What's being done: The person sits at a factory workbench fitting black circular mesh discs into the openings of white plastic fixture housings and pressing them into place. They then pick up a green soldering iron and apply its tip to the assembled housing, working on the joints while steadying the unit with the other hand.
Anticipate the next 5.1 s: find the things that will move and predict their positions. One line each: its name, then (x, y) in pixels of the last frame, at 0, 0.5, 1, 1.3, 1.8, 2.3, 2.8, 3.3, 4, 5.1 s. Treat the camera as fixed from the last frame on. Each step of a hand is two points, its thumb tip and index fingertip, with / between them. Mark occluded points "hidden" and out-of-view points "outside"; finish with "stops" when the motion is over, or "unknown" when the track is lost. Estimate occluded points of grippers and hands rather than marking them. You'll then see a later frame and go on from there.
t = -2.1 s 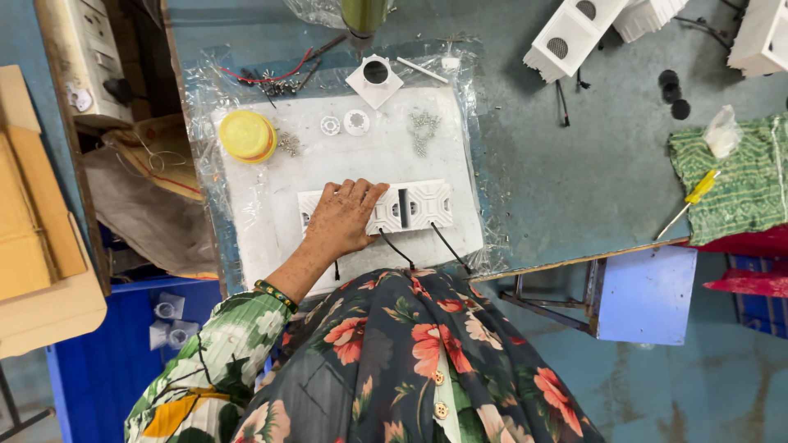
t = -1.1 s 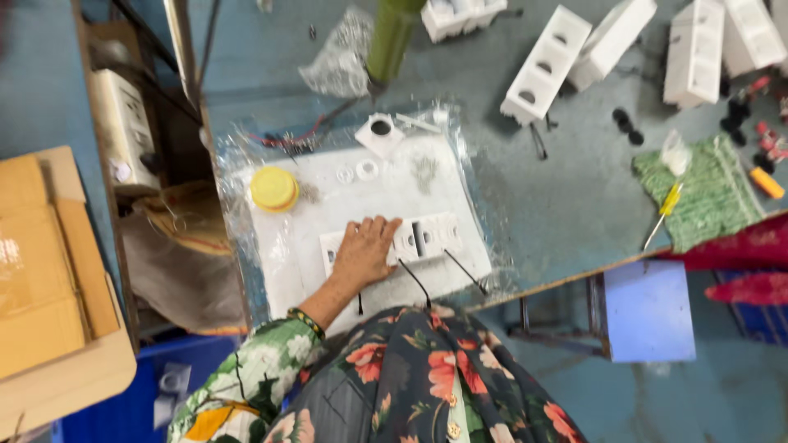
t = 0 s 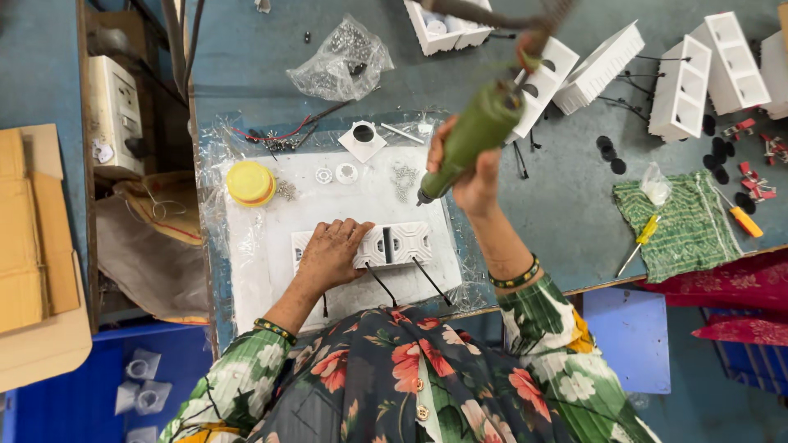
green corded handheld tool: (470, 138) (455, 165) (448, 165) (449, 163) (468, 162) (497, 207) (478, 223) stops
right hand: (487, 160)/(444, 130) (462, 184)/(433, 161) (454, 178)/(428, 159) (456, 176)/(430, 159) (477, 182)/(439, 156) (508, 231)/(461, 194) (491, 246)/(449, 211) (488, 246)/(445, 211) stops

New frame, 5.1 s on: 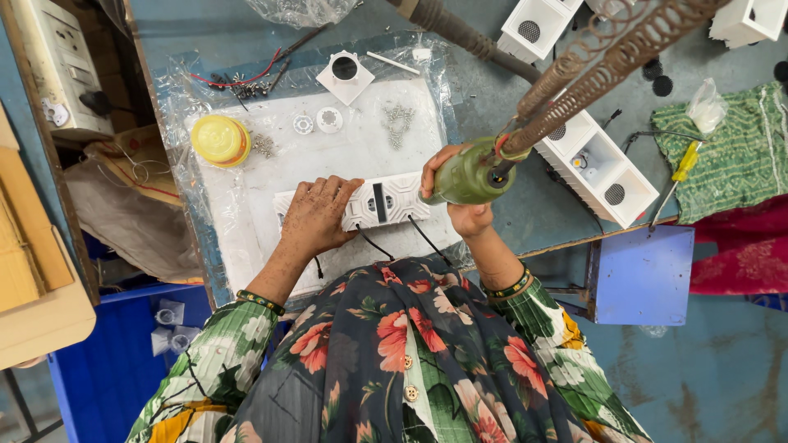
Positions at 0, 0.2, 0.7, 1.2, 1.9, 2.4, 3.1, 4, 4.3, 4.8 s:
green corded handheld tool: (472, 174) (472, 174) (470, 184) (474, 191) (489, 179) (503, 165) (497, 135) (472, 110) (466, 104) (469, 101)
right hand: (480, 207)/(438, 165) (480, 206)/(438, 164) (481, 214)/(438, 172) (485, 220)/(442, 176) (505, 208)/(457, 165) (521, 199)/(463, 151) (513, 164)/(459, 125) (485, 132)/(445, 103) (475, 126)/(438, 101) (476, 125)/(439, 98)

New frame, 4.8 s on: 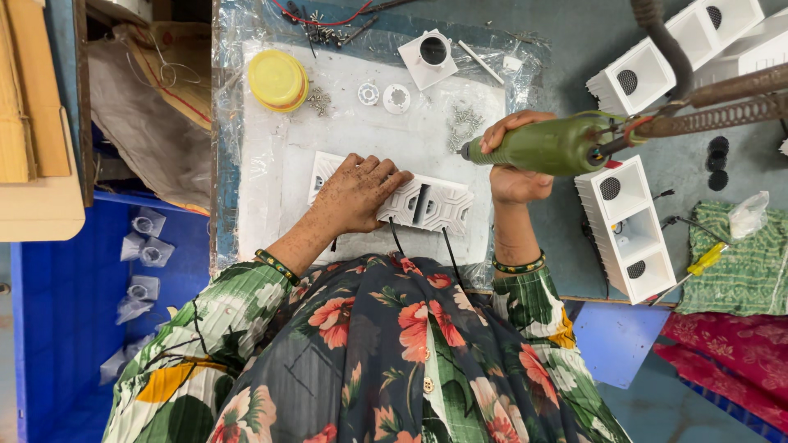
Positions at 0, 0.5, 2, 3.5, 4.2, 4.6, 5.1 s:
green corded handheld tool: (550, 145) (575, 163) (504, 210) (505, 205) (505, 206) (507, 211) (506, 214)
left hand: (380, 219)/(408, 175) (376, 214)/(407, 175) (383, 210)/(410, 172) (385, 212)/(412, 172) (384, 204)/(414, 171) (383, 205)/(413, 170) (383, 212)/(411, 171)
right hand: (551, 174)/(517, 127) (587, 205)/(539, 134) (515, 245)/(466, 186) (512, 240)/(468, 182) (512, 239)/(468, 181) (511, 246)/(471, 183) (509, 252)/(471, 186)

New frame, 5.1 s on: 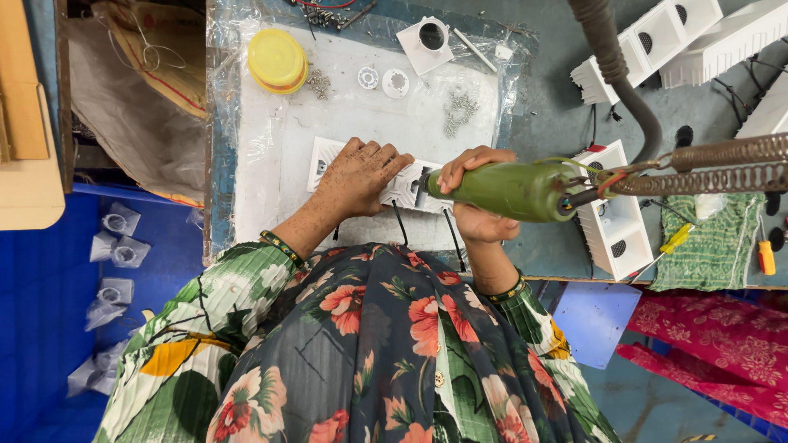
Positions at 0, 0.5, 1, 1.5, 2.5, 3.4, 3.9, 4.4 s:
green corded handheld tool: (511, 190) (510, 192) (505, 191) (492, 197) (545, 162) (544, 147) (539, 146) (579, 164)
white three-section housing with black wires: (388, 176) (390, 179) (390, 178) (390, 186) (397, 186) (396, 196) (397, 195) (400, 190)
left hand: (381, 201)/(409, 158) (382, 202)/(410, 161) (382, 202)/(411, 160) (385, 201)/(411, 165) (352, 221)/(349, 144) (342, 216)/(332, 156) (343, 215)/(335, 157) (350, 208)/(340, 152)
right hand: (517, 223)/(475, 165) (519, 226)/(476, 168) (515, 221)/(471, 168) (497, 230)/(457, 175) (558, 196)/(519, 138) (551, 172)/(524, 124) (546, 170)/(521, 126) (598, 196)/(554, 132)

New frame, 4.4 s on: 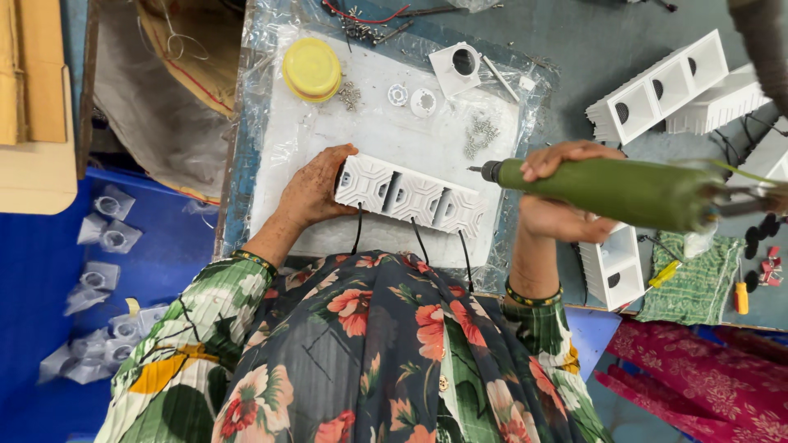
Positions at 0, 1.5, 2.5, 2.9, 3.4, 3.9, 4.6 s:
green corded handheld tool: (603, 190) (525, 211) (520, 206) (521, 206) (521, 204) (521, 205) (514, 203)
right hand: (621, 223)/(580, 155) (536, 245)/(494, 183) (532, 238)/(491, 180) (531, 237)/(491, 179) (530, 236)/(492, 178) (530, 239)/(492, 179) (524, 238)/(484, 178)

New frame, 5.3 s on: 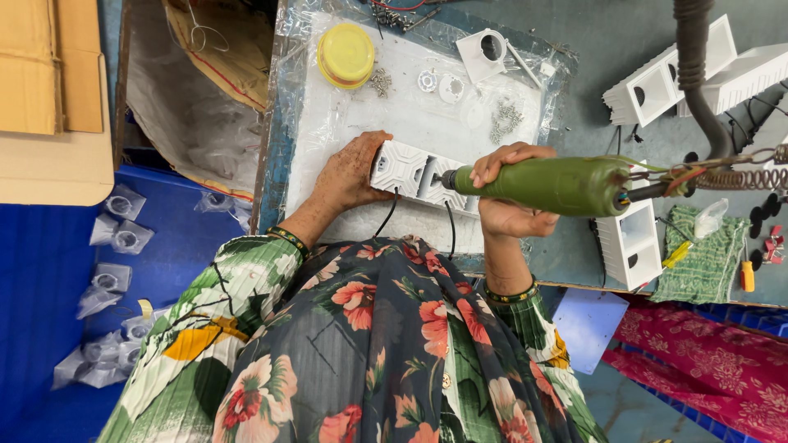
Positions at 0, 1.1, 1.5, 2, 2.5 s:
green corded handheld tool: (548, 185) (547, 182) (549, 182) (547, 182) (533, 203)
right hand: (560, 216)/(517, 160) (558, 214)/(516, 159) (559, 213)/(518, 158) (558, 215)/(516, 160) (534, 239)/(499, 172)

